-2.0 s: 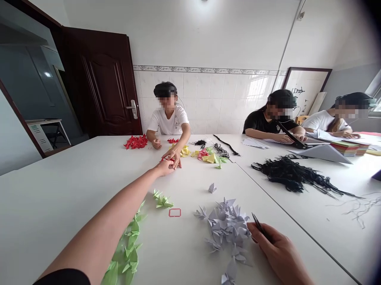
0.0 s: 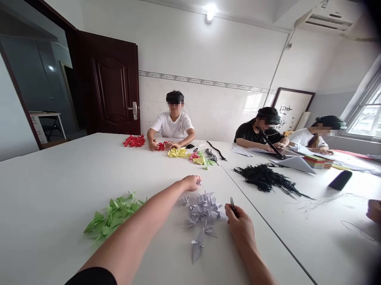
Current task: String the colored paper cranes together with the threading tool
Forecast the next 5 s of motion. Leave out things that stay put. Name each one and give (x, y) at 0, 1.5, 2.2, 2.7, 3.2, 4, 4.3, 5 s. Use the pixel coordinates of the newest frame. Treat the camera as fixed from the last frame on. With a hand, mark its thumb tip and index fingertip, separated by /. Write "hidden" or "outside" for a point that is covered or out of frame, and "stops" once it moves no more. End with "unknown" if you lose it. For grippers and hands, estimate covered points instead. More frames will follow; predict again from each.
black thread snips: (233, 207) (134, 244) (212, 203) (229, 195) (191, 185) (144, 184) (143, 175) (171, 190)
lavender paper crane: hidden (112, 237) (120, 266) (169, 210) (138, 201) (92, 264) (95, 260) (129, 266)
green paper crane: hidden (151, 208) (151, 208) (151, 208) (151, 208) (133, 194) (114, 206) (114, 206)
left hand: (203, 185)/(203, 182) (107, 253)/(107, 249) (109, 280)/outside (163, 214)/(169, 216) (135, 204)/(142, 203) (82, 278)/(92, 277) (81, 271)/(92, 268) (124, 270)/(129, 271)
right hand: (226, 205)/(225, 210) (128, 252)/(134, 254) (202, 202)/(210, 196) (222, 191)/(223, 196) (186, 185)/(186, 187) (139, 188)/(141, 189) (139, 180)/(141, 182) (166, 190)/(166, 193)

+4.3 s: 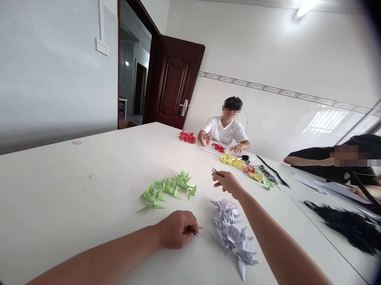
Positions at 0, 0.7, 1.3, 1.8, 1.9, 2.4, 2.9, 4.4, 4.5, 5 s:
black thread snips: (217, 173) (247, 198) (232, 246) (229, 244) (228, 244) (228, 246) (227, 246) (299, 238) (298, 239) (301, 233)
lavender paper crane: (198, 232) (241, 264) (228, 234) (232, 240) (232, 242) (233, 244) (233, 244) (297, 242) (296, 244) (298, 247)
left hand: (188, 235)/(196, 237) (227, 254)/(234, 258) (214, 236)/(219, 222) (218, 242)/(222, 227) (218, 242)/(223, 229) (219, 246)/(226, 237) (219, 246)/(227, 239) (203, 216)/(209, 210) (205, 215)/(209, 214) (206, 213)/(210, 211)
right hand: (213, 176)/(213, 178) (242, 196)/(238, 198) (235, 250)/(225, 242) (238, 249)/(229, 242) (238, 249)/(228, 242) (235, 250)/(226, 246) (235, 251)/(226, 246) (292, 238)/(291, 242) (293, 240)/(290, 243) (292, 229)/(294, 230)

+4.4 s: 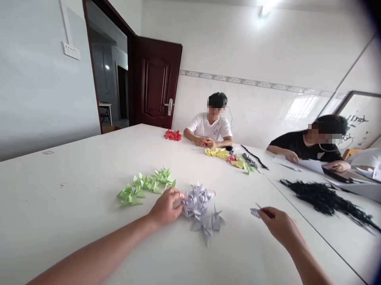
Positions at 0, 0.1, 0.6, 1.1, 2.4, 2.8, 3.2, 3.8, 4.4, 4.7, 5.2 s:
black thread snips: (264, 211) (264, 212) (265, 206) (228, 211) (204, 221) (204, 222) (203, 222) (213, 226) (255, 209) (262, 211) (228, 214)
lavender paper crane: hidden hidden (186, 201) (181, 196) (195, 217) (195, 218) (195, 218) (197, 217) (246, 205) (253, 211) (252, 214)
left hand: (179, 205)/(185, 199) (181, 204)/(185, 203) (182, 203)/(186, 201) (180, 196)/(183, 196) (192, 219)/(196, 217) (192, 220)/(196, 218) (191, 221)/(196, 217) (190, 219)/(195, 219) (176, 212)/(187, 207) (180, 224)/(192, 218) (183, 219)/(188, 214)
right hand: (259, 212)/(259, 216) (260, 213)/(260, 217) (257, 204)/(262, 205) (221, 212)/(221, 202) (207, 225)/(202, 219) (207, 226)/(201, 219) (206, 227)/(201, 220) (206, 226)/(203, 213) (248, 209)/(248, 210) (255, 211)/(256, 216) (220, 211)/(220, 206)

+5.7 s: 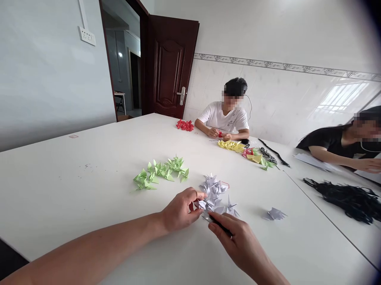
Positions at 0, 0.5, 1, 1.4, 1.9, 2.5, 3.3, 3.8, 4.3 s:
black thread snips: (217, 223) (217, 220) (221, 220) (224, 221) (228, 221) (266, 202) (279, 202) (242, 206) (220, 213)
lavender paper crane: (202, 205) (206, 210) (206, 210) (207, 212) (213, 213) (253, 198) (261, 210) stops
lavender paper crane: hidden hidden hidden hidden hidden hidden (205, 194) (203, 193) (208, 204)
left hand: (201, 211)/(207, 197) (202, 214)/(211, 199) (201, 210)/(207, 193) (202, 212)/(208, 196) (208, 223)/(214, 210) (199, 196)/(202, 189) (205, 201)/(209, 197) (203, 196)/(205, 192) (206, 207)/(209, 202)
right hand: (213, 222)/(206, 215) (214, 220)/(207, 215) (217, 217)/(211, 221) (217, 218)/(213, 221) (217, 217)/(216, 224) (257, 201)/(257, 205) (269, 200)/(269, 204) (234, 202)/(234, 204) (220, 215)/(216, 207)

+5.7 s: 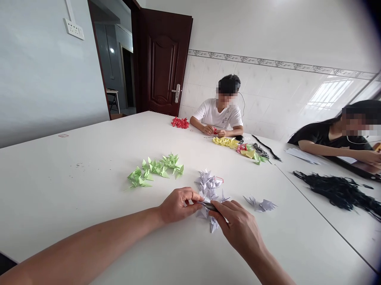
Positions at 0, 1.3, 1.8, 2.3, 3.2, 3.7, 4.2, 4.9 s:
black thread snips: (210, 207) (214, 205) (213, 216) (261, 197) (220, 215) (222, 210) (215, 214) (217, 215)
lavender paper crane: hidden (203, 200) (206, 209) (252, 200) (251, 203) stops
lavender paper crane: hidden hidden hidden (208, 210) (194, 203) (204, 211) (203, 204) (204, 209)
left hand: (201, 206)/(204, 202) (199, 203)/(201, 188) (202, 213)/(207, 196) (200, 209)/(210, 201) (193, 208)/(204, 202) (201, 213)/(206, 206) (200, 206)/(200, 196) (203, 209)/(202, 204)
right hand: (213, 210)/(211, 205) (217, 207)/(210, 203) (216, 220)/(204, 212) (256, 196)/(256, 200) (214, 216)/(220, 227) (212, 209)/(213, 213) (210, 215)/(208, 217) (212, 215)/(209, 220)

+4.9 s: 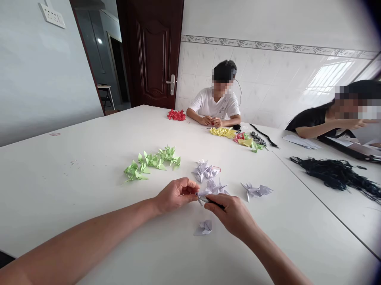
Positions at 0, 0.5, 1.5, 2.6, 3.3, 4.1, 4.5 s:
black thread snips: (213, 203) (216, 197) (265, 179) (214, 206) (214, 203) stops
lavender paper crane: (200, 197) (201, 192) (252, 186) hidden hidden hidden hidden
lavender paper crane: (205, 227) (205, 227) (208, 231) (199, 204) (196, 193) stops
left hand: (199, 198)/(198, 193) (199, 193)/(199, 191) (204, 241)/(221, 225) (200, 205)/(204, 185) (196, 198)/(201, 187) (195, 200)/(203, 196) (195, 201)/(202, 196)
right hand: (208, 202)/(206, 208) (209, 197)/(208, 198) (256, 179)/(257, 183) (205, 206)/(203, 208) (206, 203)/(204, 202) (205, 201)/(200, 200) (206, 201)/(202, 203)

